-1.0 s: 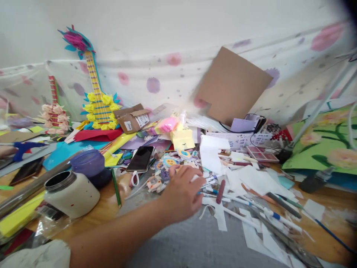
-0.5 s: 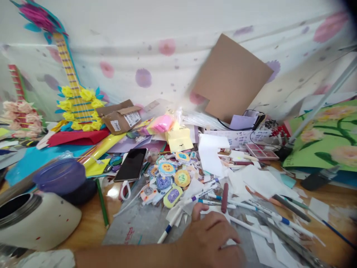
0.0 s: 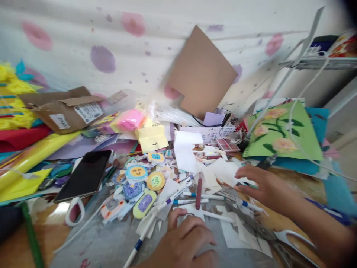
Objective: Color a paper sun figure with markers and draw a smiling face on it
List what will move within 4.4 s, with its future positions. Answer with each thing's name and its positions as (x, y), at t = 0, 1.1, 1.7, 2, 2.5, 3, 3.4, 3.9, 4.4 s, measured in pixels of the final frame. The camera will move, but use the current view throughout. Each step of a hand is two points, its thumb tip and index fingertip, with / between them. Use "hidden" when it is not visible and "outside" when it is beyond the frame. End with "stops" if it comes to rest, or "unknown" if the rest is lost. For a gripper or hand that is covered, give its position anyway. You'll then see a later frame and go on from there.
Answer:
small white tissue square: (228, 173) (203, 207) (201, 209) (188, 206) (193, 223) (142, 176) stops
larger white tissue square: hidden (205, 210) (204, 212) (240, 206) (218, 249) outside outside (246, 206) (246, 206)
left hand: (214, 251)/(214, 258) (209, 239)/(201, 238) (205, 230)/(209, 236) (182, 205)/(183, 201) (192, 211)/(194, 212) (148, 160)/(145, 162) (144, 152)/(146, 147) (191, 242)/(202, 244) (198, 246)/(199, 251)

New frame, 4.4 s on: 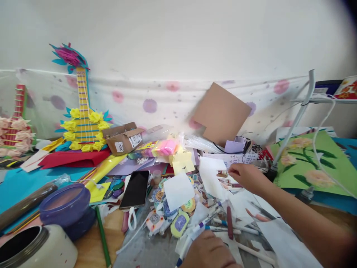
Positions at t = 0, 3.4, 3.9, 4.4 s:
right hand: (229, 173)/(232, 176) (204, 136)/(205, 133) unknown

